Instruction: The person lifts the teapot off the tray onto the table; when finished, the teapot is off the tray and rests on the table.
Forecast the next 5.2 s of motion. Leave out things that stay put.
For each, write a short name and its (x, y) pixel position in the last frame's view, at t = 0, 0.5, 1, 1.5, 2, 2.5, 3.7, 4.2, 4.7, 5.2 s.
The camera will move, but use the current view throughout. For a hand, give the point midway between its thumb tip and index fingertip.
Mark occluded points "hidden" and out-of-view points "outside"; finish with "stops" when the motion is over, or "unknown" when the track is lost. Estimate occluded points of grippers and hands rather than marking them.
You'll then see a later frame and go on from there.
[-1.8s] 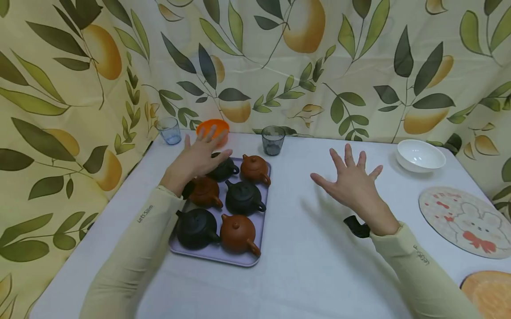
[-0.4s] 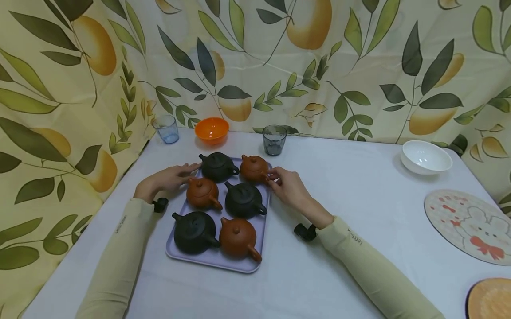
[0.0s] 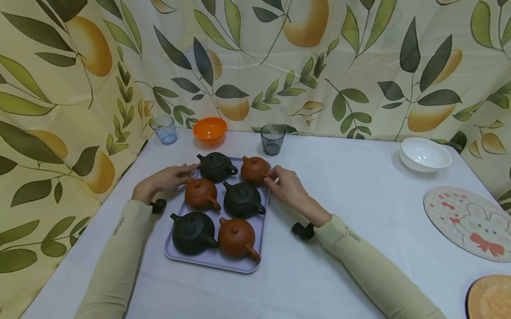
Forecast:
brown clay teapot with flat lid: (255, 170) (259, 173) (282, 168) (320, 167) (358, 162) (378, 162) stops
black clay teapot: (242, 200) (242, 200) (242, 200) (242, 200) (242, 200) (242, 200) (242, 200) (241, 200) (244, 199) (257, 186)
right hand: (275, 179) (285, 177) (307, 175) (345, 176) (381, 172) (400, 173) (285, 194) (264, 206) (269, 203) (284, 192)

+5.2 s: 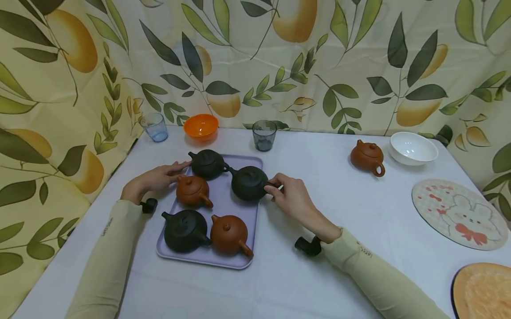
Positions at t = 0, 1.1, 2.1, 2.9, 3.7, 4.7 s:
black clay teapot: (249, 183) (318, 155) (326, 152) stops
round brown clay teapot: (228, 234) (228, 234) (228, 234) (228, 234) (234, 223) (285, 166)
right hand: (276, 188) (339, 163) (317, 161) (252, 237) (262, 224) (305, 177)

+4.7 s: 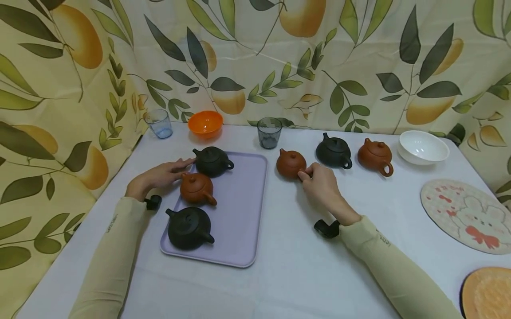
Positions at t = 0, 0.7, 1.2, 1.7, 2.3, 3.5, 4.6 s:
round brown clay teapot: (291, 165) (293, 149) stops
large black clay teapot: (189, 228) (189, 228) (189, 228) (189, 228) (189, 228) (233, 215) (286, 186)
right hand: (311, 176) (307, 160) (309, 158) (240, 215) (216, 240) (261, 217) (310, 195)

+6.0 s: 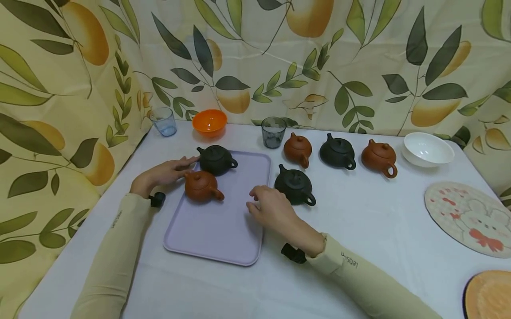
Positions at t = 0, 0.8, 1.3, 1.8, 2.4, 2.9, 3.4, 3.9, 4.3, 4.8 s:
brown clay teapot with domed lid: (200, 186) (199, 186) (213, 193) (226, 197) (250, 203) (258, 209) (278, 221) (299, 234) (316, 236) (341, 222)
right hand: (259, 200) (226, 196) (237, 198) (252, 203) (276, 209) (285, 217) (306, 231) (327, 248) (346, 252) (369, 238)

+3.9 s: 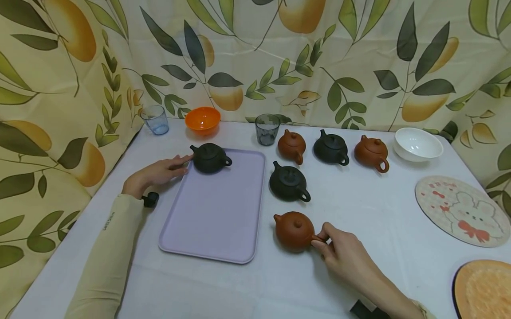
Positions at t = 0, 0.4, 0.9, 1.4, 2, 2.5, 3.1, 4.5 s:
brown clay teapot with domed lid: (295, 230) (312, 232) (336, 217) (338, 193) (333, 183) stops
squat black clay teapot: (209, 158) (209, 158) (209, 158) (209, 158) (209, 158) (209, 158) (209, 158) (218, 166)
right hand: (323, 243) (341, 246) (363, 232) (362, 209) (354, 198) (323, 181) (237, 164) (238, 168)

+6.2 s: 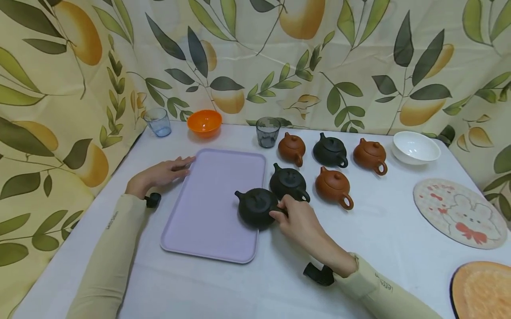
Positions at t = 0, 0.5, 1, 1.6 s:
squat black clay teapot: (258, 207) (275, 221) (308, 235) (356, 243)
right hand: (285, 213) (303, 229) (335, 246) (387, 257)

